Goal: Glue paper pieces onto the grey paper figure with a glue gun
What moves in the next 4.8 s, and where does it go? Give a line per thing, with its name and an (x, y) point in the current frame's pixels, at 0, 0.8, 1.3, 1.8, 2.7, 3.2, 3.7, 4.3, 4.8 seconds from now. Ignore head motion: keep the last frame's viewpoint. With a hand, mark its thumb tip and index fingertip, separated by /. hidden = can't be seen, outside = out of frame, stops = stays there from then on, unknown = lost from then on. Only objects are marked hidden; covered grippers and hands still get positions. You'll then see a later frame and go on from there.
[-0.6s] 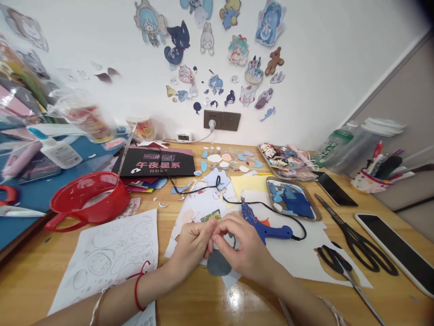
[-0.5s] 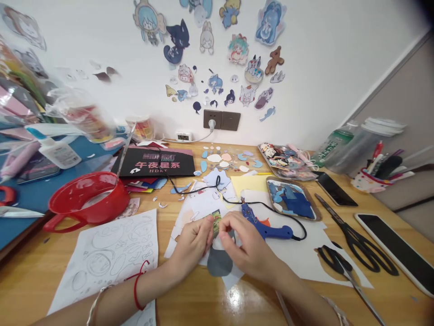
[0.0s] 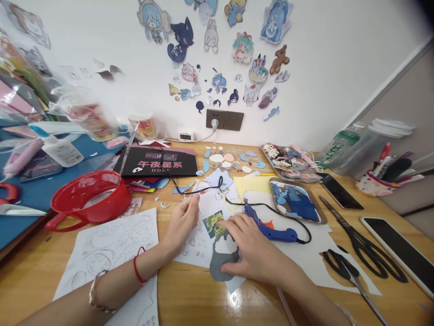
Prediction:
grey paper figure: (223, 259) (229, 236) (232, 232) (227, 233) (222, 245) (223, 251) stops
white paper face cutout: (225, 244) (231, 234) (236, 229) (228, 225) (241, 233) (230, 231) (223, 232) stops
left hand: (198, 195)/(193, 215) (223, 239)/(229, 237) (221, 240)/(226, 235) (221, 231)/(222, 240) (216, 233)/(203, 251) (222, 243)/(217, 254) (226, 245)/(218, 256) (223, 243)/(218, 253) (214, 228)/(209, 242)
right hand: (224, 270)/(216, 225) (233, 238)/(228, 217) (242, 239)/(233, 238) (240, 226)/(232, 217) (254, 235)/(247, 249) (238, 238)/(234, 248) (227, 238)/(227, 239) (232, 233)/(229, 240) (264, 220)/(266, 242)

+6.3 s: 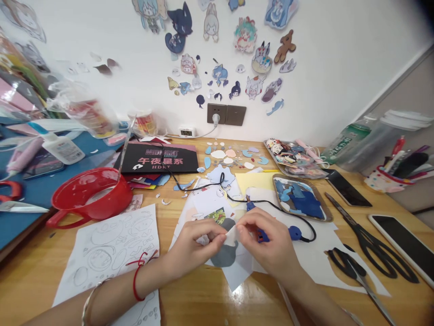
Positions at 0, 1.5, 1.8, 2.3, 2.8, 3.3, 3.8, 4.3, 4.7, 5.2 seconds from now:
white paper face cutout: (231, 235) (225, 212) (225, 213) (229, 222) (230, 222) (225, 217) (225, 218) (227, 222) stops
left hand: (224, 234)/(227, 242) (221, 214)/(217, 215) (222, 216)/(218, 214) (228, 226)/(230, 217) (230, 230)/(235, 232) (223, 214)/(223, 217) (225, 215)/(228, 216) (223, 215)/(223, 222) (226, 219)/(223, 222) (227, 221)/(221, 222)
right hand: (241, 226)/(238, 234) (247, 256)/(235, 263) (256, 313)/(251, 315) (238, 225)/(231, 221) (237, 225)/(232, 230) (258, 249)/(279, 263) (235, 234)/(229, 225) (254, 284)/(254, 293) (252, 304)/(259, 300) outside

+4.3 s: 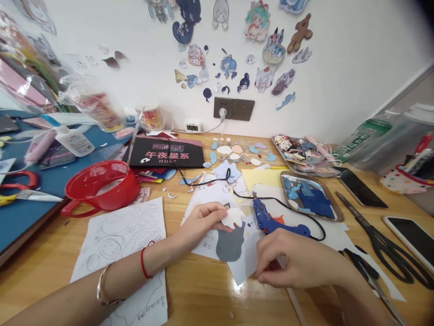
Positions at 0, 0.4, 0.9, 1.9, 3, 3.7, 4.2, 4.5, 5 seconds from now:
white paper face cutout: (233, 217) (236, 215) (235, 215) (229, 209) (232, 215) (232, 214) (234, 221) stops
left hand: (230, 210)/(230, 218) (232, 215)/(230, 218) (234, 217)/(227, 218) (229, 208)/(222, 211) (230, 214)/(230, 212) (231, 214)/(227, 213) (234, 220)/(234, 218) (234, 218)/(234, 215) (231, 222)/(230, 205)
right hand: (260, 280)/(261, 289) (258, 300)/(265, 296) outside (275, 281)/(287, 303) (243, 237)/(235, 238) (245, 230)/(240, 236) (242, 219)/(238, 228) (239, 218)/(239, 221) (240, 221)/(239, 226)

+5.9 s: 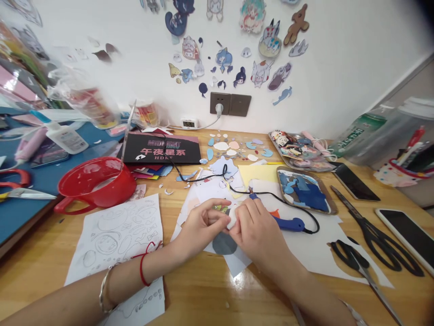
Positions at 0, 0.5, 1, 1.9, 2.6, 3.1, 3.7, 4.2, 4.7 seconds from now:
white paper face cutout: (232, 216) (228, 217) (228, 219) (229, 218) (224, 201) (222, 204) (230, 212) (224, 206) (224, 208)
left hand: (232, 217)/(231, 206) (231, 214)/(228, 200) (231, 216)/(228, 201) (230, 215)/(226, 201) (225, 204)/(220, 194) (224, 202)/(217, 206) (229, 215)/(222, 218) (224, 207)/(222, 207) (225, 206)/(218, 206)
right hand: (242, 218)/(236, 223) (239, 221)/(231, 224) (243, 224)/(238, 230) (248, 229)/(247, 238) (259, 301)/outside (244, 292)/(245, 298) (236, 221)/(238, 228) (243, 253)/(242, 255) (235, 236)/(255, 255)

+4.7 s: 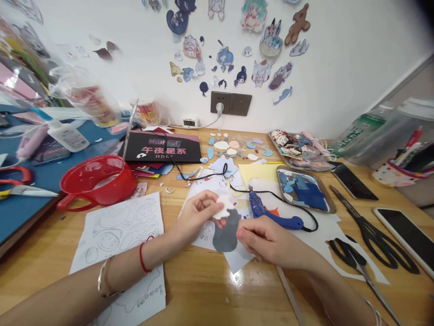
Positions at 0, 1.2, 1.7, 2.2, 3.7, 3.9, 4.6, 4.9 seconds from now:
white paper face cutout: (224, 206) (229, 205) (232, 209) (306, 146) (238, 212) (232, 219) (227, 220) (227, 220)
left hand: (226, 204)/(219, 204) (224, 212)/(225, 219) (218, 213)/(227, 223) unknown
right hand: (236, 233)/(255, 252) (245, 297)/(246, 308) unknown

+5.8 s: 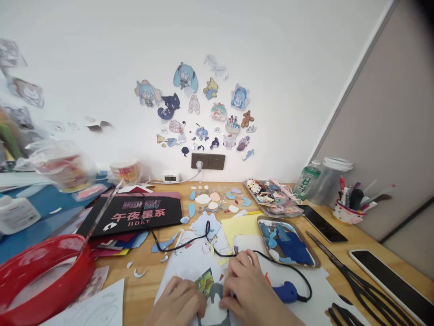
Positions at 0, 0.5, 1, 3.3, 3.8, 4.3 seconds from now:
right hand: (217, 307)/(223, 302) (220, 306)/(223, 302) (224, 299)/(223, 304) unknown

